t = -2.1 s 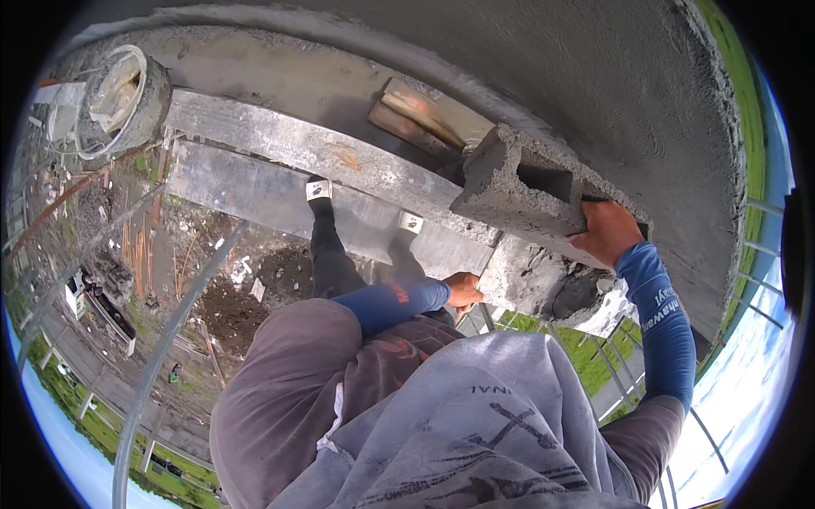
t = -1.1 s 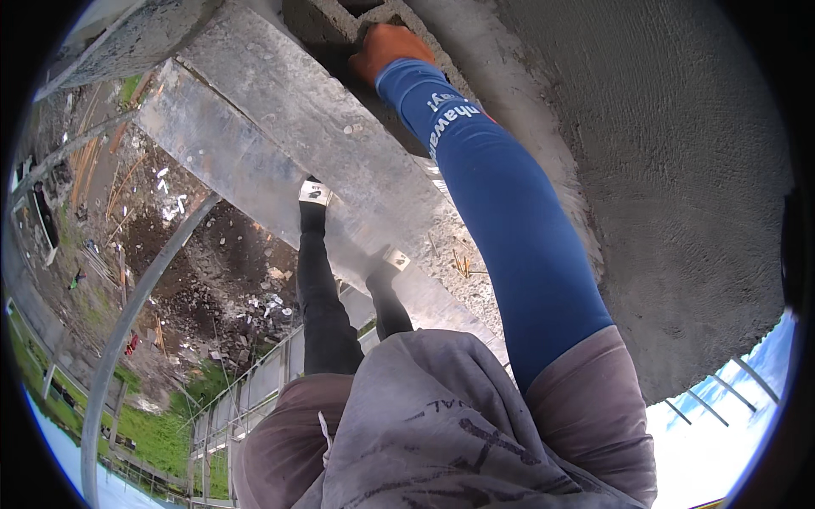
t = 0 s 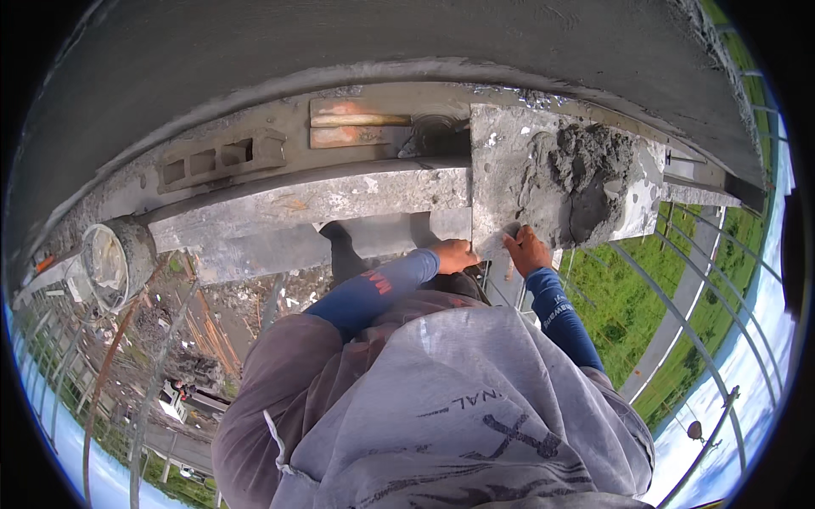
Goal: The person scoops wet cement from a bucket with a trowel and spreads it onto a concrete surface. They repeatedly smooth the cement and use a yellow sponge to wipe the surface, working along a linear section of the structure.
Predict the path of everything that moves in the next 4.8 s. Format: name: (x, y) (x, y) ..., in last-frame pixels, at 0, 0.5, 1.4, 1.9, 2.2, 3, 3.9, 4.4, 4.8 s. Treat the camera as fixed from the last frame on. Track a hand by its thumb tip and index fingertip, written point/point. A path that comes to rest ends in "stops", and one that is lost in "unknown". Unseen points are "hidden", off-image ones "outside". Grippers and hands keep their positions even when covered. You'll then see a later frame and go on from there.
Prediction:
hollow concrete block: (219, 159) (219, 159) (219, 159) (219, 159) (219, 159) (219, 159) (219, 159) (197, 171) (205, 162)
gray bucket with plastic bag inside: (117, 261) (118, 256) (193, 159) (197, 153) (197, 153) (200, 150) (141, 194) (125, 299) (165, 333)
left hand: (481, 259)/(462, 264) (86, 296)/(81, 316) (119, 178)/(129, 173) (156, 189)/(144, 200) (244, 194)/(226, 188) (158, 196)/(139, 209) (81, 232)/(81, 223) (88, 363)/(90, 346) (134, 392)/(139, 377)
right hand: (506, 238)/(520, 239) (517, 224)/(532, 223) (515, 220)/(526, 220) (511, 221)/(524, 227) (508, 223)/(522, 226) (505, 225)/(521, 225) (511, 220)/(524, 213) (240, 171)/(230, 154) (223, 180)/(220, 165)

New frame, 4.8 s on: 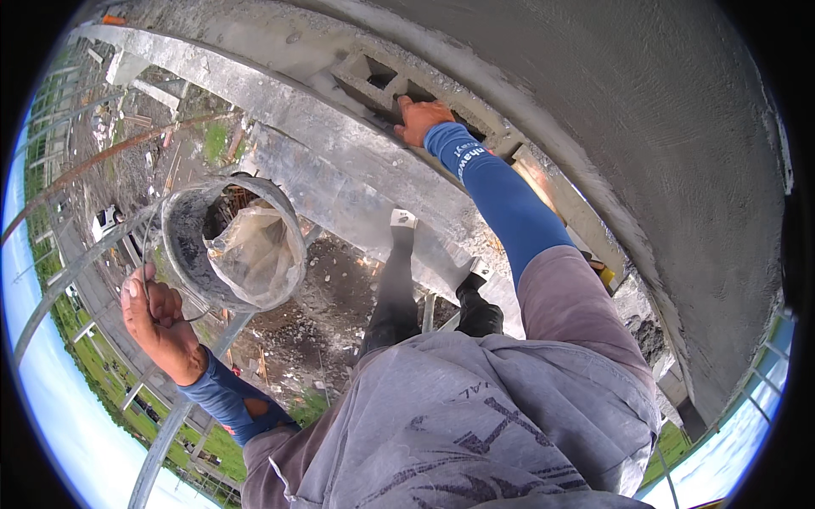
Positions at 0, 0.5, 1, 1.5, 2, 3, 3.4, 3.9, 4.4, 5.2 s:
hollow concrete block: (410, 98) (391, 98) (401, 90) (398, 95) (417, 93) hidden hidden hidden hidden hidden
gray bucket with plastic bag inside: (234, 242) (226, 242) (231, 232) (232, 241) (226, 194) (422, 95) (461, 113) stops
flat board with wet cement: (641, 333) (641, 333) (641, 333) (641, 333) (641, 333) (641, 333) (641, 333) (607, 341) (605, 341) (556, 295)
left hand: (128, 286)/(144, 264) (144, 293)/(154, 277) (151, 275)/(165, 262) (152, 291)/(163, 278) (118, 263)/(141, 228) (352, 60)/(331, 56) (506, 184)/(505, 161) (600, 283)/(584, 250) (610, 284)/(595, 269) (510, 150)/(500, 144)
right hand: (403, 128)/(409, 111) (420, 119)/(418, 88) (405, 65)/(436, 68) (422, 60)/(447, 74) (440, 92)/(445, 81) (591, 330)/(588, 323) (608, 365)/(603, 363) (587, 395)/(578, 384) (593, 388)/(581, 380) (526, 349)/(513, 333)

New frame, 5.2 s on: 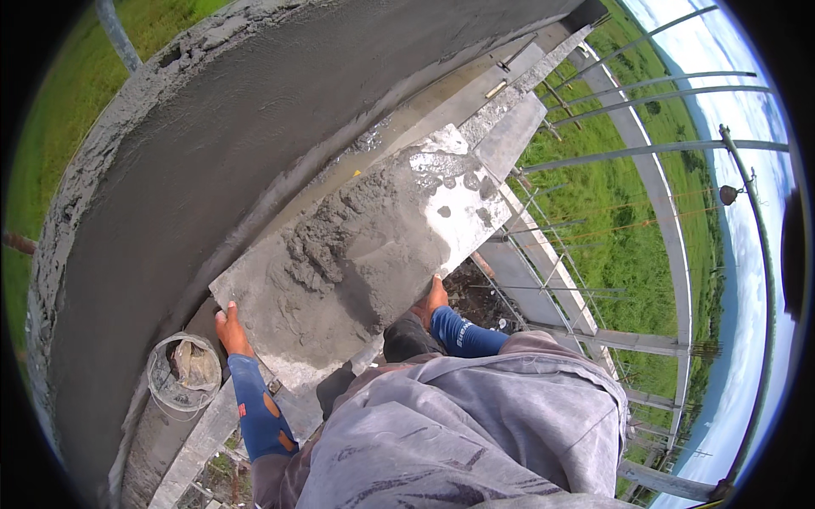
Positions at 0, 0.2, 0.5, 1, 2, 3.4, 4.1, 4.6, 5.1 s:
flat board with wet cement: (363, 255) (366, 252) (359, 260) (351, 262) (294, 298) (258, 331) stops
yellow sponge: (357, 173) (357, 173) (357, 173) (357, 173) (357, 173) (425, 139) (404, 147) (343, 204) (297, 237)
pointed trowel with orange handle: (324, 236) (324, 236) (324, 236) (324, 236) (324, 236) (324, 236) (367, 202) (387, 187) (401, 124)
left hand: (229, 302)/(229, 303) (228, 305)/(229, 308) (234, 310)/(242, 332) (221, 300)/(217, 322) (138, 404)/(145, 429) (377, 286)/(333, 279) (421, 125)/(394, 136) (365, 183)/(356, 166) (303, 244)/(281, 202)
right hand: (436, 272)/(423, 280) (436, 281)/(445, 305) (486, 158)/(489, 172) (487, 164)/(500, 171) (426, 150)/(436, 163) (432, 142)/(419, 131) (405, 123)/(398, 126) (412, 169)/(402, 169) (422, 127)/(424, 119)

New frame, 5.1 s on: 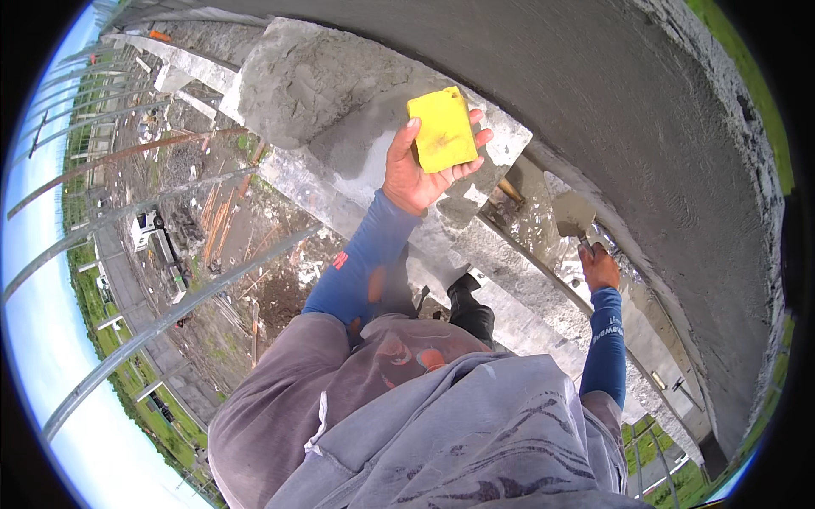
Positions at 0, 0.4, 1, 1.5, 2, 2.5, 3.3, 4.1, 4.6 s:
yellow sponge: (442, 129) (283, 111) (337, 60) (523, 191) (564, 247) (584, 248) (315, 56) (249, 137) (240, 158)
pointed trowel with orange handle: (576, 219) (416, 119) (353, 95) (611, 245) (617, 302) (604, 285) (316, 27) (384, 80) (381, 83)
left hand: (411, 118)/(456, 102) (281, 95)/(295, 89) (342, 49)/(329, 39) (527, 206)/(537, 166) (539, 246)/(564, 247) (580, 255)/(590, 230) (316, 35)/(316, 36) (251, 124)/(257, 123) (244, 148)/(250, 145)
right hand: (582, 248)/(592, 251) (443, 168)/(461, 165) (392, 122)/(390, 110) (577, 281)/(585, 284) (580, 325)/(581, 332) (578, 316)/(582, 322) (322, 75)/(333, 82) (420, 111)/(425, 103) (432, 101)/(428, 88)

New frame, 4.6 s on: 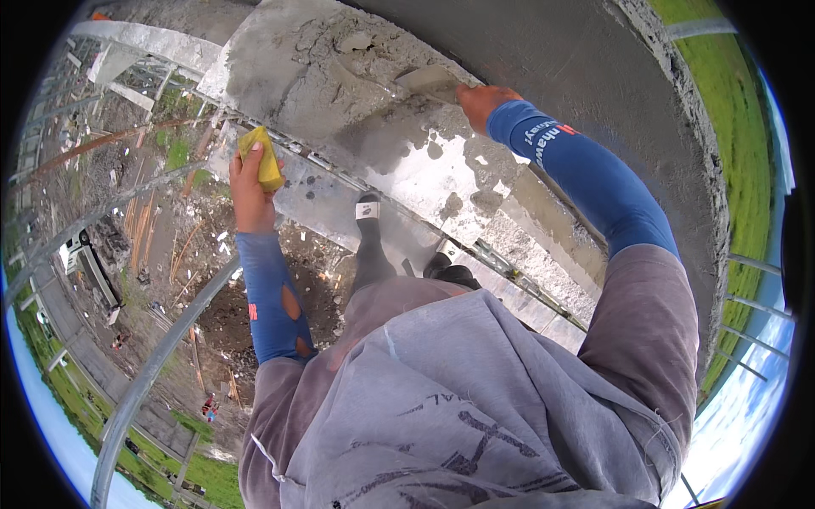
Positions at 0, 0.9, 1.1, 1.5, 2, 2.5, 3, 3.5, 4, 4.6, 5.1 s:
yellow sponge: (260, 159) (330, 147) (358, 153) (550, 164) (554, 233) (550, 245) (489, 153) (343, 79) (325, 114) (359, 48) (344, 55)
pointed trowel with orange handle: (430, 84) (438, 95) (445, 112) (456, 121) (471, 133) (471, 133) (471, 117) (471, 99) (434, 53) (475, 54) (443, 96)
left hand: (259, 145)/(258, 141) (335, 136)/(332, 127) (365, 142)/(356, 129) (568, 172)/(551, 130) (510, 235)/(509, 204) (491, 222)/(484, 202) (509, 136)/(490, 106) (318, 68)/(333, 56) (303, 99)/(331, 89) (368, 32)/(364, 32) (354, 35)/(349, 37)
right hand: (482, 112)/(472, 96) (473, 128)/(468, 113) (471, 147)/(468, 132) (566, 172)/(556, 144) (544, 234)/(550, 228) (552, 237)/(555, 235) (508, 167)/(517, 127) (524, 136)/(524, 121) (489, 73)/(484, 66) (537, 97)/(533, 84) (487, 131)/(485, 119)

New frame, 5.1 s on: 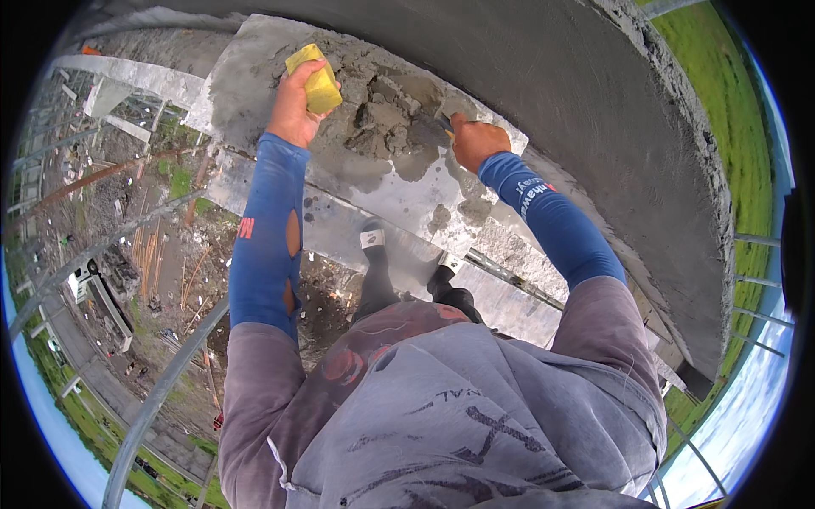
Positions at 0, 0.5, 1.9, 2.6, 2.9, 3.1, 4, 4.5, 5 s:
yellow sponge: (315, 79) (297, 91) (311, 132) (304, 145) (304, 148) (300, 148) (331, 169) (421, 119) (414, 73)
pointed trowel with orange handle: (418, 108) (422, 120) (394, 58) (449, 75) (413, 56) (389, 63) (427, 109) (451, 148) (442, 130)
left hand: (320, 58)/(319, 60) (306, 75)/(300, 70) (315, 117)/(312, 105) (306, 135)/(307, 122) (305, 139)/(308, 125) (300, 140)/(302, 126) (330, 158)/(330, 142) (428, 108)/(420, 98) (423, 58)/(413, 54)
right hand: (467, 139)/(465, 126) (451, 128)/(452, 122) (424, 77)/(427, 65) (474, 115)/(484, 106) (439, 89)/(449, 83) (443, 100)/(447, 83) (479, 128)/(472, 116) (473, 178)/(471, 164) (468, 179)/(471, 163)

